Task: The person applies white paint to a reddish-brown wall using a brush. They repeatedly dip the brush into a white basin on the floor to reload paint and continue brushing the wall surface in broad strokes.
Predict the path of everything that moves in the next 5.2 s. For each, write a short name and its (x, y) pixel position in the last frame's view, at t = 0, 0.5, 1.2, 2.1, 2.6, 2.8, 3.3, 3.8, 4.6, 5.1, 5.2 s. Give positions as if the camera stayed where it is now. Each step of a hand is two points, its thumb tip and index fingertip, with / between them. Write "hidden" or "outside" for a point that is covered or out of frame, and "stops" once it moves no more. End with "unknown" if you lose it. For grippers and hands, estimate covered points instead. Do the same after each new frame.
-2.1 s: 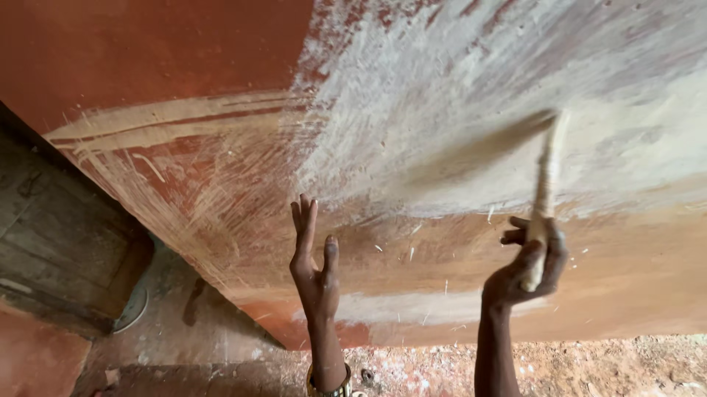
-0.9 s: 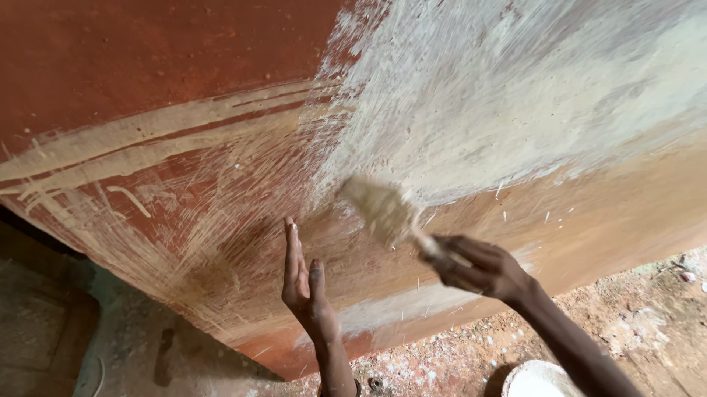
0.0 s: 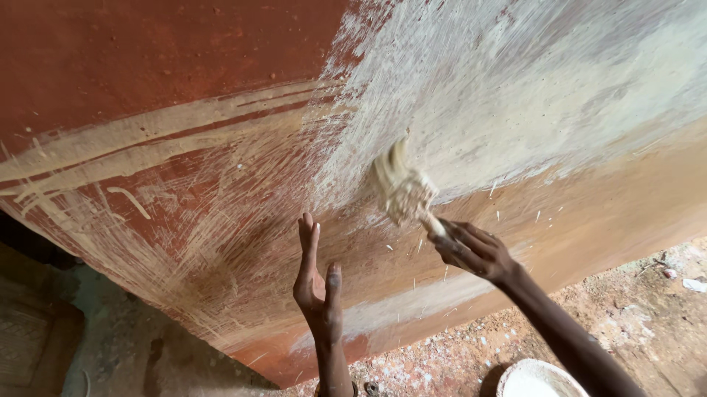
paint-covered paintbrush: (419, 207) (542, 125) (567, 146) (494, 208) (594, 188) (504, 205) (606, 182) (567, 190) (653, 165) (569, 194) (580, 192)
left hand: (336, 262)/(314, 225) (346, 260)/(326, 219) (352, 262)/(331, 221) (366, 264)/(350, 226) (377, 266)/(361, 227) (375, 258)/(358, 220) (402, 251)/(396, 217) (463, 226)/(457, 192) (578, 181)/(568, 154) (592, 179)/(571, 155) (597, 174)/(578, 148)
right hand: (442, 238)/(438, 237) (544, 175)/(546, 158) (588, 195)/(583, 179) (518, 253)/(539, 235) (607, 230)/(602, 212) (523, 239)/(510, 238) (616, 225)/(610, 205) (589, 215)/(576, 217) (685, 192)/(660, 189) (604, 219)/(592, 212) (619, 217)/(606, 214)

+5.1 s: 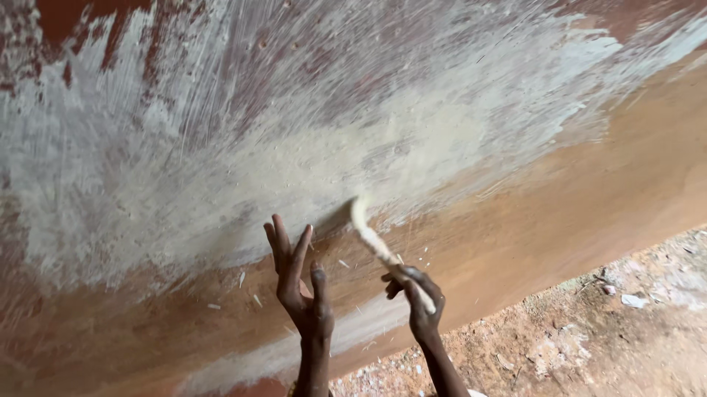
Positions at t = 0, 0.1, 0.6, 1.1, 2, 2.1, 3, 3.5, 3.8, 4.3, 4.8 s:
paint-covered paintbrush: (382, 251) (386, 251) (432, 199) (481, 190) (362, 238) (337, 253) (393, 228) (377, 219) (399, 212) (350, 230) (472, 209)
left hand: (316, 261)/(310, 230) (315, 258)/(310, 225) (318, 263)/(309, 229) (308, 265)/(300, 231) (294, 265)/(290, 230) (291, 263)/(286, 229) (282, 270)/(272, 236) (274, 272)/(267, 240) (263, 275)/(264, 244) (269, 273)/(265, 241) (270, 276)/(260, 243)
right hand: (412, 279)/(402, 271) (419, 280)/(409, 276) (441, 231)/(437, 223) (487, 233)/(484, 214) (386, 272)/(377, 265) (367, 281)/(356, 271) (412, 254)/(401, 254) (389, 255)/(381, 247) (416, 244)/(412, 232) (375, 262)/(365, 252) (486, 260)/(481, 228)

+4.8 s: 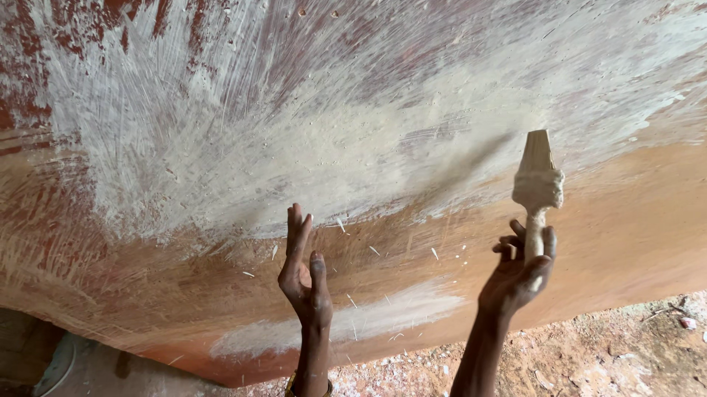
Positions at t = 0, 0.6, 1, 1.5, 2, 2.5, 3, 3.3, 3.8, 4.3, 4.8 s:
paint-covered paintbrush: (537, 205) (446, 216) (464, 203) (518, 201) (354, 215) (519, 208) (425, 212) (502, 208) (301, 231) (406, 229) outside
left hand: (317, 252)/(309, 219) (320, 252)/(317, 218) (309, 249)/(305, 215) (311, 244)/(305, 213) (292, 250)/(280, 214) (305, 254)/(295, 221) (292, 262)/(283, 229) (286, 258)/(281, 226) (203, 251)/(199, 218) (148, 275)/(151, 235) (363, 337)/(381, 311)
right hand: (549, 262)/(545, 228) (467, 249)/(465, 229) (474, 242)/(476, 215) (523, 251)/(530, 220) (377, 255)/(380, 230) (519, 257)/(525, 227) (453, 249)/(450, 227) (515, 256)/(516, 228) (333, 261)/(328, 237) (404, 284)/(421, 255) outside

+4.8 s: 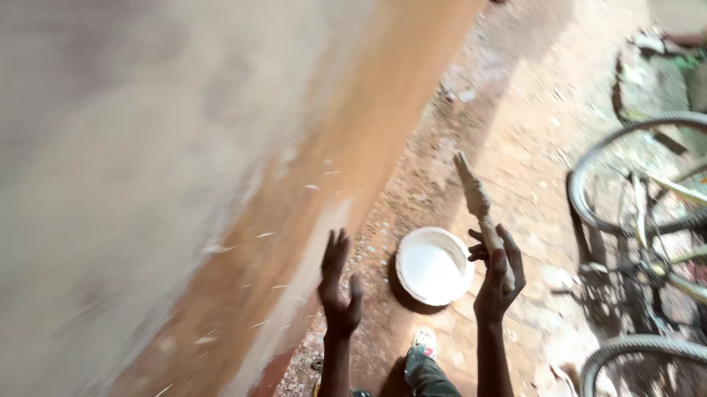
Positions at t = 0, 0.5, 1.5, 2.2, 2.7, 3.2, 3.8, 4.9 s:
paint-covered paintbrush: (483, 214) (508, 266) (458, 248) (462, 255) (459, 258) (463, 244) (403, 185) (351, 44)
left hand: (356, 272)/(346, 241) (435, 282)/(417, 254) (435, 271)/(411, 248) (445, 274)/(419, 259) (439, 284)/(421, 266) (426, 261)/(411, 257) (393, 285)/(360, 290) (254, 251)/(186, 248)
right hand: (500, 251)/(499, 227) (515, 268)/(513, 263) (455, 248)/(454, 244) (459, 252)/(459, 250) (453, 253)/(454, 250) (476, 236)/(468, 239) (437, 180)/(419, 187) (389, 88)/(371, 67)

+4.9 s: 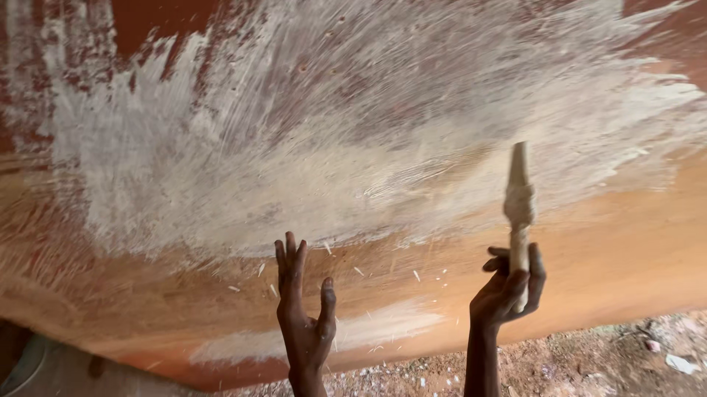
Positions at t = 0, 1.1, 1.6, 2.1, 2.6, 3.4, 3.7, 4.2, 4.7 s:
paint-covered paintbrush: (519, 221) (398, 257) (351, 252) (478, 224) (303, 273) (320, 268) (433, 252) (302, 288) (415, 248)
left hand: (328, 277)/(304, 241) (259, 323)/(259, 294) (240, 278)/(236, 251) (242, 289)/(245, 268) (207, 304)/(213, 285) (224, 300)/(224, 274) (232, 293)/(217, 264) (200, 299)/(199, 269) (241, 313)/(236, 280)
right hand: (523, 273)/(523, 247) (432, 300)/(422, 279) (370, 292)/(359, 270) (483, 284)/(482, 251) (326, 313)/(319, 297) (347, 309)/(340, 296) (443, 304)/(444, 282) (326, 322)/(317, 312) (409, 288)/(405, 271)

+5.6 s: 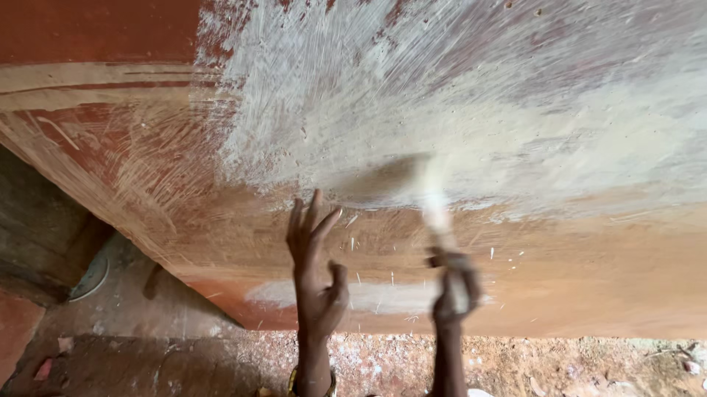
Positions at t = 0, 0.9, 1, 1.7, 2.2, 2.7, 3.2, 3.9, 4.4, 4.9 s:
paint-covered paintbrush: (440, 226) (416, 216) (370, 223) (485, 210) (478, 200) (352, 205) (551, 223) (483, 215) (510, 223) (533, 225)
left hand: (338, 245)/(338, 214) (292, 227)/(300, 200) (284, 214)/(289, 184) (290, 235)/(292, 198) (280, 236)/(292, 203) (269, 223)/(258, 194) (271, 212)/(271, 179) (348, 222)/(360, 198) (351, 232)/(347, 202) (345, 237)/(343, 205)
right hand: (448, 267)/(441, 259) (418, 260)/(412, 247) (381, 264)/(374, 255) (468, 248)/(476, 235) (479, 242)/(490, 232) (377, 257)/(367, 242) (563, 283)/(565, 251) (520, 278)/(503, 245) (505, 253)/(500, 238) (546, 275)/(550, 249)

